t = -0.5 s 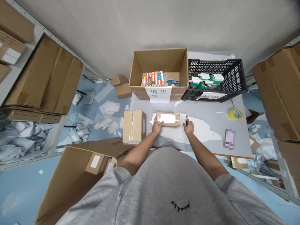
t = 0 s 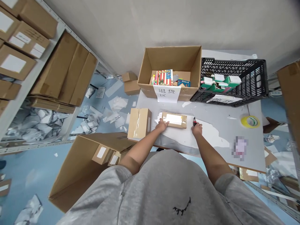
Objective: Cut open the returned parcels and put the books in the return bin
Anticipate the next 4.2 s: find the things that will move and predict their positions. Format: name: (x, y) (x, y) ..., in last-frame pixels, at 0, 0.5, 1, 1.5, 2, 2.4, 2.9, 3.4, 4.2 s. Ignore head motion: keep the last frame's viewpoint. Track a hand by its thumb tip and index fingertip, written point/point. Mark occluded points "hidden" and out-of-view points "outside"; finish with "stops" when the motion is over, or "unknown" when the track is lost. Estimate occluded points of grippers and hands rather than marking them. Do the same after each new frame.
red and black utility knife: (195, 123) (172, 120) (170, 120) (181, 122) (195, 127) (193, 132) (189, 126) (187, 128) (187, 128)
left hand: (169, 122)/(163, 121) (168, 121)/(163, 120) (167, 121)/(164, 121) (167, 121)/(163, 121) (167, 121)/(163, 121) (167, 124)/(162, 123) (180, 119)/(180, 112) (181, 119)/(180, 113) (180, 117)/(179, 114)
right hand: (194, 126)/(196, 124) (172, 121)/(172, 121) (168, 120)/(169, 120) (178, 122)/(176, 122) (191, 127)/(190, 126) (191, 124)/(189, 127) (184, 121)/(188, 122) (186, 122)/(186, 124) (184, 121)/(185, 125)

